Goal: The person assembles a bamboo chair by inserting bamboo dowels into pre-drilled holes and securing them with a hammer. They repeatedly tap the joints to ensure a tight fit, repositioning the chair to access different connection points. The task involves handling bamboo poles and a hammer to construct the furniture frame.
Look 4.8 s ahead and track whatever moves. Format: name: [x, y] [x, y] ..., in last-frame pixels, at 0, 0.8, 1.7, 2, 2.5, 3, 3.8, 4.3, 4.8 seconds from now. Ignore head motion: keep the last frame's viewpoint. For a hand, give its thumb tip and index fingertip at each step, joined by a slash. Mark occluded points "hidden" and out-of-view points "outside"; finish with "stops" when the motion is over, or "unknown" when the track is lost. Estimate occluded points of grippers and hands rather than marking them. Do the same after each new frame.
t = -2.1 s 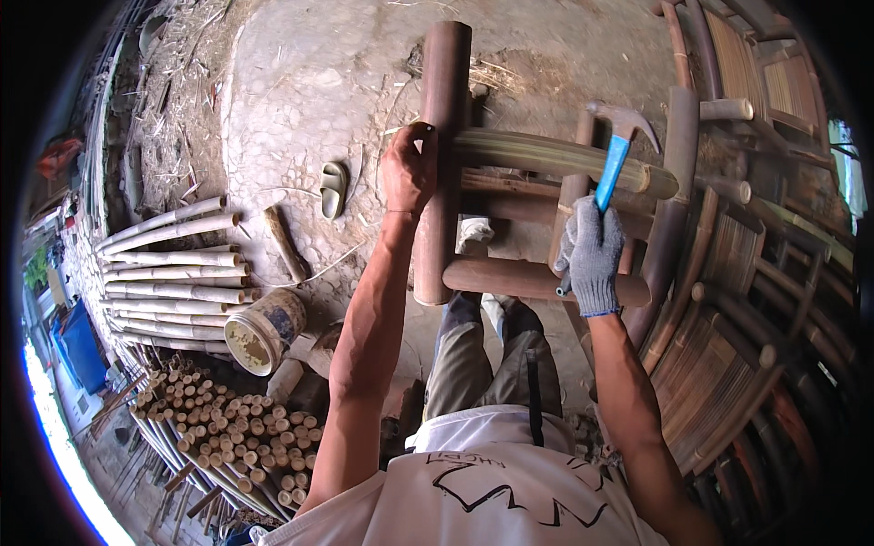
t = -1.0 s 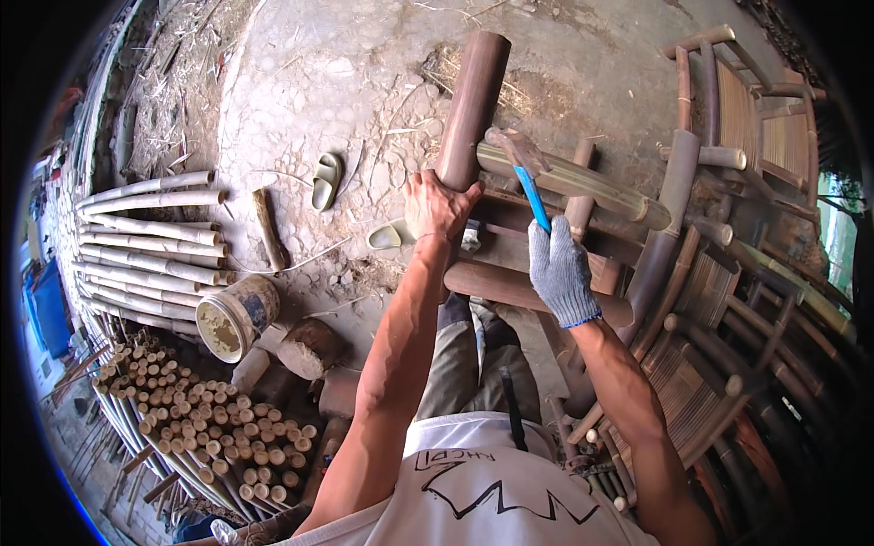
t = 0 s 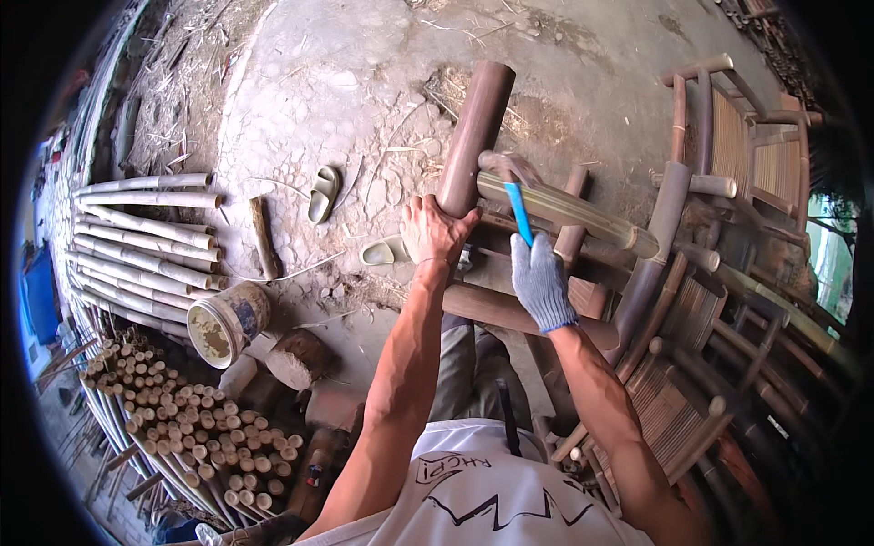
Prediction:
claw hammer with blue handle: [519, 213] [574, 279] [680, 365] [671, 347] [682, 292] [691, 306] [688, 299] [673, 291] [678, 297]
left hand: [475, 206]/[434, 199] [569, 307]/[537, 268] [650, 365]/[647, 362] [647, 340]/[648, 336] [608, 195]/[601, 190] [643, 250]/[642, 243] [651, 257]/[644, 244] [644, 252]/[636, 234] [645, 250]/[638, 234]
right hand: [514, 236]/[524, 241] [553, 317]/[550, 316] [654, 373]/[646, 378] [661, 348]/[654, 367] [674, 301]/[665, 302] [679, 321]/[672, 315] [668, 316]/[681, 306] [663, 315]/[675, 300] [660, 318]/[674, 307]

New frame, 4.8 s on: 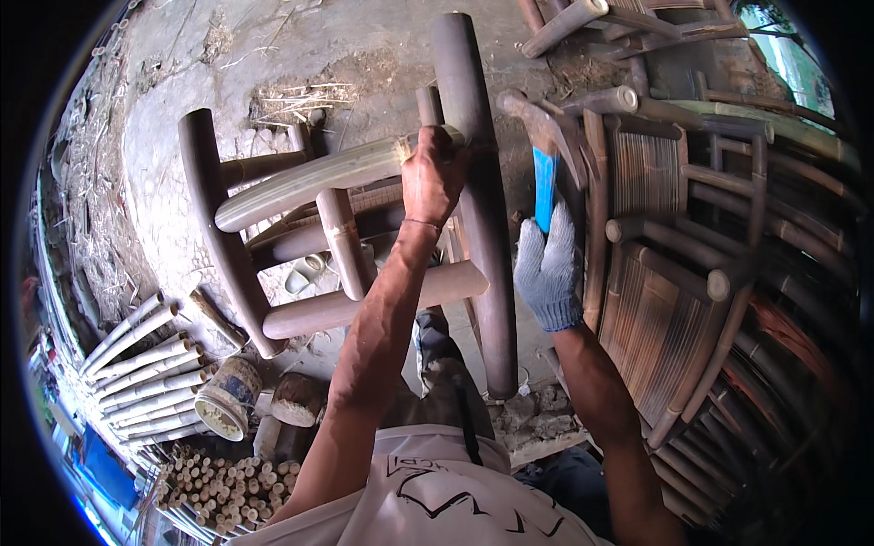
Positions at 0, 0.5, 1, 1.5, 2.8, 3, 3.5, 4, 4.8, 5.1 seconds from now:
claw hammer with blue handle: [545, 188] [591, 201] [569, 204] [571, 191] [521, 168] [534, 275] [490, 384] [583, 365] [561, 289] [540, 306]
left hand: [467, 153]/[444, 141] [431, 103]/[432, 92] [469, 142]/[469, 136] [461, 154]/[454, 144] [431, 242]/[419, 239] [447, 286]/[451, 269] [493, 413]/[500, 392] [527, 393]/[550, 386] [486, 294]/[459, 281] [484, 290]/[463, 279]
right hand: [525, 232]/[546, 205] [566, 232]/[571, 210] [552, 239]/[555, 217] [539, 228]/[552, 204] [533, 204]/[551, 211] [511, 310]/[514, 300] [489, 429]/[497, 423] [560, 394]/[561, 409] [556, 321]/[554, 314] [548, 327]/[556, 321]

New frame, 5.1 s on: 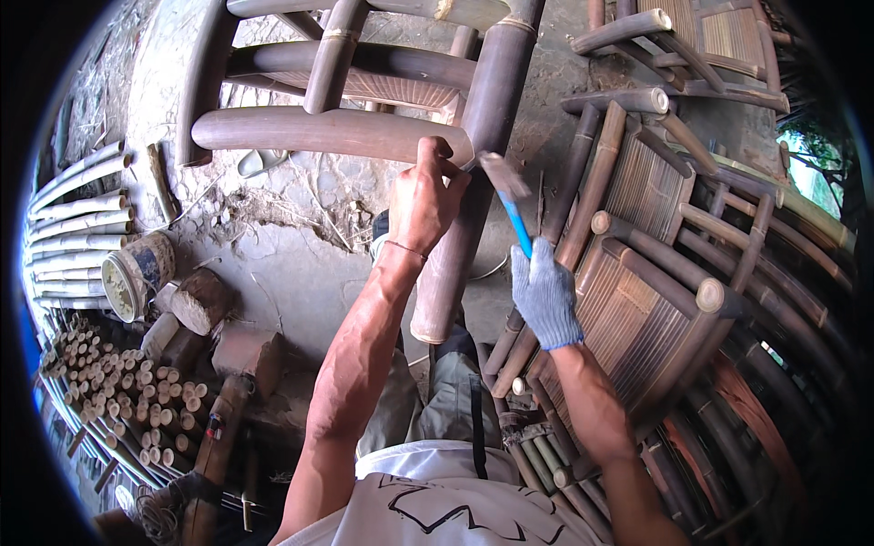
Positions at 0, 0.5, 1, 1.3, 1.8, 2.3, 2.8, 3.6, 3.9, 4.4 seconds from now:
claw hammer with blue handle: [518, 225] [570, 214] [564, 237] [605, 233] [589, 225] [528, 221] [629, 249] [559, 217] [519, 270] [286, 168]
left hand: [461, 172]/[443, 146] [468, 185]/[438, 163] [469, 179]/[440, 157] [499, 193]/[490, 170] [477, 164]/[477, 153] [477, 164]/[478, 157] [486, 244]/[434, 212] [445, 236]/[428, 217] [416, 281]/[419, 226] [247, 240]/[248, 207]
right hand: [519, 254]/[530, 252] [548, 250]/[545, 253] [534, 248]/[537, 244] [564, 246]/[559, 247] [565, 254]/[558, 256] [536, 252]/[545, 252] [560, 248]/[567, 247] [547, 253]/[550, 245] [470, 324]/[473, 310] [268, 226]/[284, 252]

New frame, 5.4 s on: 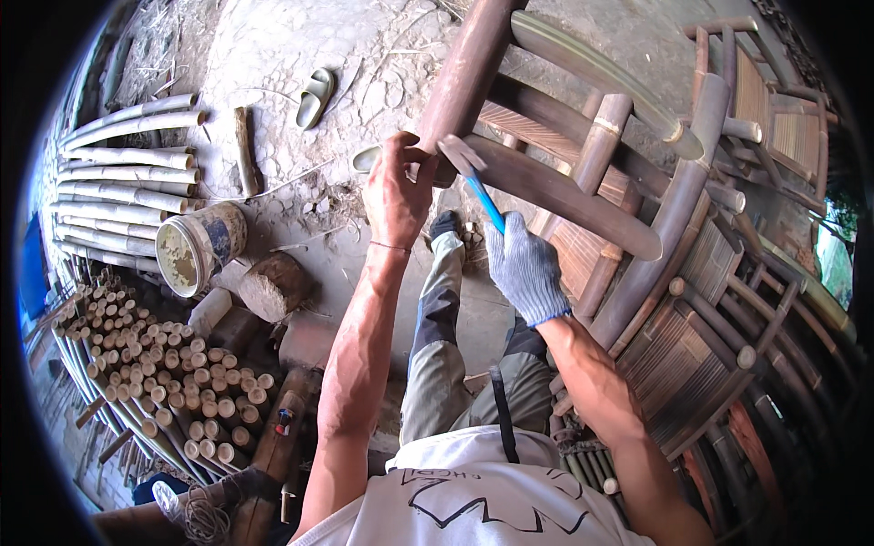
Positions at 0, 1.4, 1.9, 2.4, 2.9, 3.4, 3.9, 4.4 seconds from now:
claw hammer with blue handle: [488, 205] [590, 204] [567, 198] [517, 194] [552, 170] [349, 57] [375, 65] [584, 184]
bamboo chair with green crossbar: [580, 153] [580, 153] [580, 153] [580, 153] [588, 164] [590, 176] stops
left hand: [429, 161]/[412, 138] [446, 171]/[441, 151] [438, 148]/[439, 138] [445, 154]/[446, 141] [470, 163]/[410, 145] [479, 150]/[415, 148] [478, 151]/[418, 149] [475, 168]/[416, 142]
right hand: [494, 231]/[506, 232] [561, 233]/[558, 243] [546, 232]/[549, 239] [517, 232]/[531, 233] [554, 208]/[564, 187] [393, 56]/[374, 41] [424, 62]/[416, 46] [552, 217]/[551, 202]

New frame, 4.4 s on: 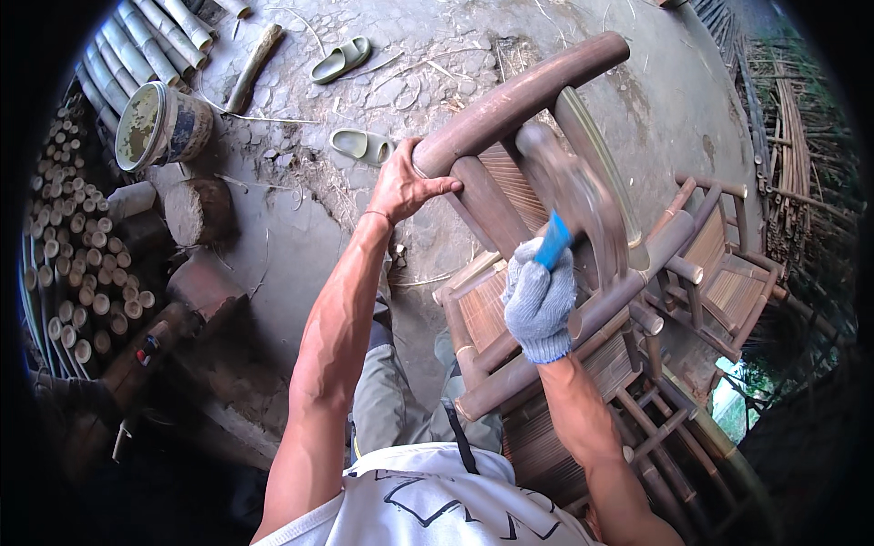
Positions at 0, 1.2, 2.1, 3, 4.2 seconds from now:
claw hammer with blue handle: [553, 242] [501, 223] [586, 377] [610, 308] [644, 332]
bamboo chair with green crossbar: [539, 246] [538, 225] [587, 245] [614, 267] [590, 233]
left hand: [462, 188]/[420, 141] [465, 192]/[420, 150] [545, 344]/[517, 313] [544, 341]/[513, 312] [549, 255]/[563, 218]
right hand: [514, 256]/[516, 245] [479, 236]/[492, 254] [577, 396]/[568, 392] [605, 319]/[595, 330] [637, 326]/[629, 312]

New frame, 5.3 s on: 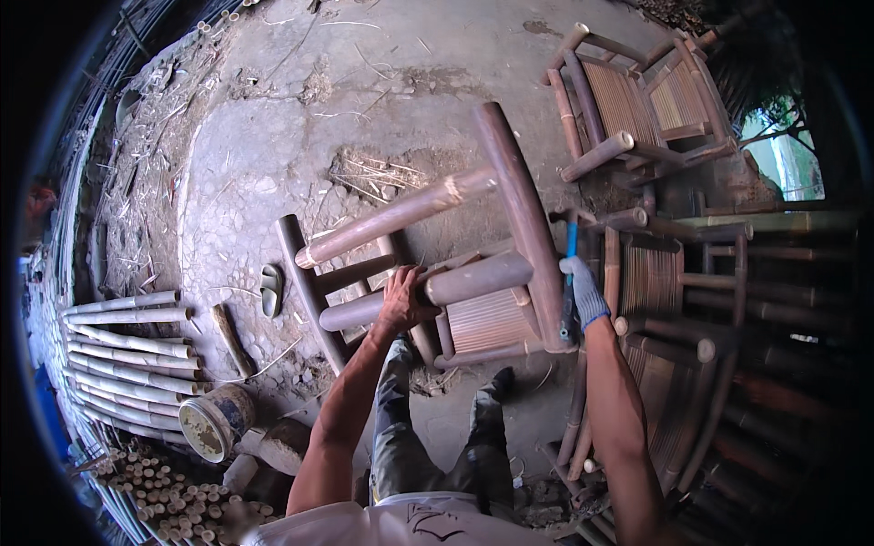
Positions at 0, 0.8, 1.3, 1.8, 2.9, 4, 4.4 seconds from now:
claw hammer with blue handle: [571, 259] [622, 292] [615, 287] [602, 295] hidden outside outside
bamboo chair with green crossbar: [437, 280] [490, 277] [498, 264] [477, 273] [505, 300] stops
left hand: [445, 307]/[425, 268] [392, 297]/[368, 308] [377, 261]/[355, 268] [362, 255]/[333, 255] [539, 495]/[542, 488] [575, 502]/[576, 499] [588, 499]/[591, 497]
right hand: [569, 265]/[572, 273] [614, 283]/[612, 298] [602, 280]/[595, 294] [591, 291]/[583, 299] outside outside outside

